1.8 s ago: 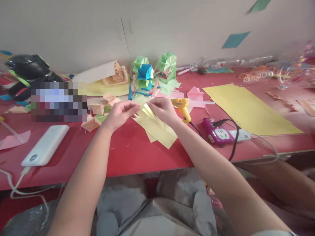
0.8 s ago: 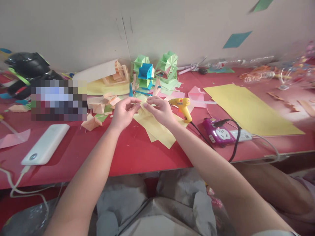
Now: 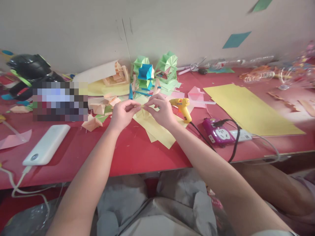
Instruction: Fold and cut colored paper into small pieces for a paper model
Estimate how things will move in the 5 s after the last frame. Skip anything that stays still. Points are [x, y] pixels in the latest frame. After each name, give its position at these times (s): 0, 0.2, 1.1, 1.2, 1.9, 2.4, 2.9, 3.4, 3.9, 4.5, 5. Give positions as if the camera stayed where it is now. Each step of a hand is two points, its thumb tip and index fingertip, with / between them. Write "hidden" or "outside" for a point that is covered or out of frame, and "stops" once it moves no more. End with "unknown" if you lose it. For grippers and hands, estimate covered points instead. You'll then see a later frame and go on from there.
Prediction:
small folded yellow paper piece: [142, 109] [142, 110] [140, 109] [140, 108] [142, 107] [141, 103] stops
left hand: [144, 107]/[140, 106] [143, 107]/[139, 106] [143, 110]/[138, 102] [143, 110]/[138, 104] [143, 106]/[140, 106] [143, 108]/[137, 100] [143, 108]/[139, 100] [142, 108]/[138, 100] [141, 108]/[139, 101] [144, 107]/[145, 103] [142, 105]/[142, 103]
right hand: [141, 106]/[145, 107] [141, 106]/[145, 108] [142, 109]/[142, 105] [142, 109]/[142, 104] [142, 107]/[142, 108] [143, 105]/[141, 101] [143, 105]/[148, 103] [142, 106]/[149, 106] [140, 108]/[149, 108] [141, 106]/[146, 109] [141, 106]/[146, 107]

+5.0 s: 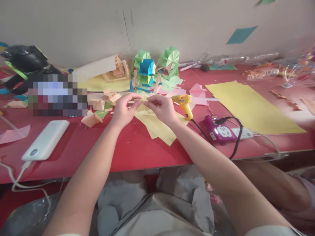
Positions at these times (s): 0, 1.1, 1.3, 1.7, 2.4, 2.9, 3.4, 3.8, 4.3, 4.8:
small folded yellow paper piece: [143, 100] [142, 104] [143, 104] [144, 107] [145, 112] [146, 113] [145, 117] [143, 116] [143, 114] [141, 112]
left hand: [143, 100]/[143, 98] [141, 100]/[137, 100] [140, 100]/[136, 100] [142, 101]/[138, 102] [143, 108]/[141, 107] [145, 106]/[141, 106] [145, 112]/[141, 109] [143, 113]/[141, 109] [145, 109]/[142, 107] [141, 104]/[138, 107]
right hand: [142, 101]/[147, 103] [144, 98]/[145, 100] [147, 97]/[146, 95] [147, 101]/[147, 102] [143, 103]/[147, 107] [143, 102]/[155, 112] [141, 107]/[152, 114] [141, 104]/[151, 115] [141, 107]/[148, 111] [144, 110]/[148, 114]

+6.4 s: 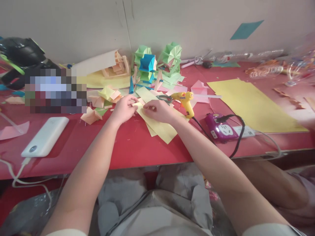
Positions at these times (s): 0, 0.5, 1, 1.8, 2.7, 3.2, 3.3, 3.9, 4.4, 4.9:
pale yellow paper sheet: [157, 123] [126, 90] [138, 110] [140, 110] [147, 108] [145, 106] [144, 106] [146, 107] [143, 105] [146, 109]
pale yellow paper sheet: hidden hidden hidden [117, 90] [131, 118] [138, 133] stops
left hand: [138, 108]/[138, 102] [100, 84]/[96, 77] [131, 96]/[126, 88] [134, 95]/[127, 93] unknown
right hand: [146, 110]/[144, 110] [146, 97]/[150, 107] [148, 95]/[155, 101] [149, 94]/[153, 97] [159, 86]/[158, 89] [159, 88]/[158, 91] [158, 88]/[155, 87] [146, 94]/[137, 93] [149, 92]/[146, 94] [146, 98]/[150, 99]

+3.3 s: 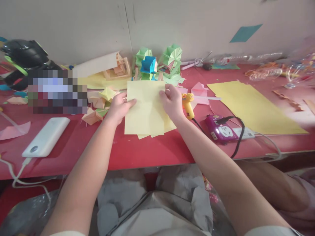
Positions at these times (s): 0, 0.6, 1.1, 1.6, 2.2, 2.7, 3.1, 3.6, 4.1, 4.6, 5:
pale yellow paper sheet: [145, 108] [147, 108] [144, 106] [146, 110] [147, 116] [145, 116] [144, 114] [141, 117] [142, 118] [144, 118] [145, 117]
left hand: [139, 100]/[136, 95] [139, 95]/[137, 94] [134, 96]/[131, 89] [139, 100]/[135, 93] [137, 95]/[128, 92] [124, 91]/[122, 88] [114, 81]/[118, 89] [111, 82]/[112, 92] [114, 80]/[117, 89] [105, 76]/[111, 96] [128, 91]/[122, 89]
right hand: [159, 89]/[156, 89] [147, 96]/[138, 94] [150, 93]/[147, 95] [147, 100]/[151, 100] [147, 105]/[147, 99] [146, 104]/[148, 104] [146, 103]/[147, 105] [144, 104]/[144, 105] [144, 106]/[144, 107] [144, 104]/[143, 103] [147, 102]/[146, 102]

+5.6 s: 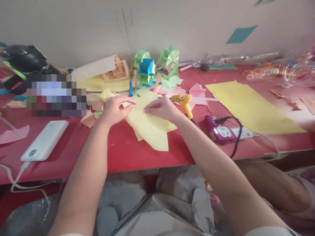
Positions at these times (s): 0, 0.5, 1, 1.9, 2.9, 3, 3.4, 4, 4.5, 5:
pale yellow paper sheet: [150, 124] [150, 127] [150, 128] [149, 129] [149, 129] [149, 129] [148, 123] [146, 116] [146, 113] [142, 110]
left hand: [134, 106]/[136, 105] [142, 110]/[141, 111] [143, 111]/[141, 113] [142, 111]/[141, 112] [141, 110]/[141, 113] [141, 110]/[141, 114] [133, 114]/[131, 115] [118, 97]/[113, 97] [129, 93]/[127, 96] [120, 86]/[120, 95]
right hand: [144, 111]/[144, 110] [143, 111]/[143, 109] [143, 112]/[143, 111] [143, 111]/[142, 110] [142, 111]/[143, 112] [142, 112]/[142, 112] [147, 110]/[147, 111] [150, 102]/[149, 103] [151, 98]/[151, 100] [150, 98]/[150, 99]

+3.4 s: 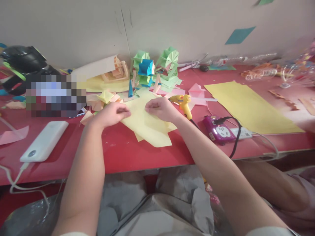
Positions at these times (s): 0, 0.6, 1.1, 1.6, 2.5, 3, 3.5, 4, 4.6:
pale yellow paper sheet: [148, 123] [145, 117] [145, 113] [142, 110] [141, 113] [143, 110] [144, 116] stops
left hand: [132, 114]/[130, 116] [117, 97]/[112, 98] [129, 93]/[126, 96] [119, 87]/[120, 95] [113, 83]/[115, 90] [125, 88]/[124, 96] [123, 99]/[121, 100] [119, 97]/[117, 98] [118, 93]/[114, 93]
right hand: [146, 110]/[146, 111] [149, 102]/[149, 104] [150, 99]/[150, 100] [149, 98]/[150, 99] [149, 100]/[149, 101] [151, 96]/[151, 97] [150, 103]/[150, 103] stops

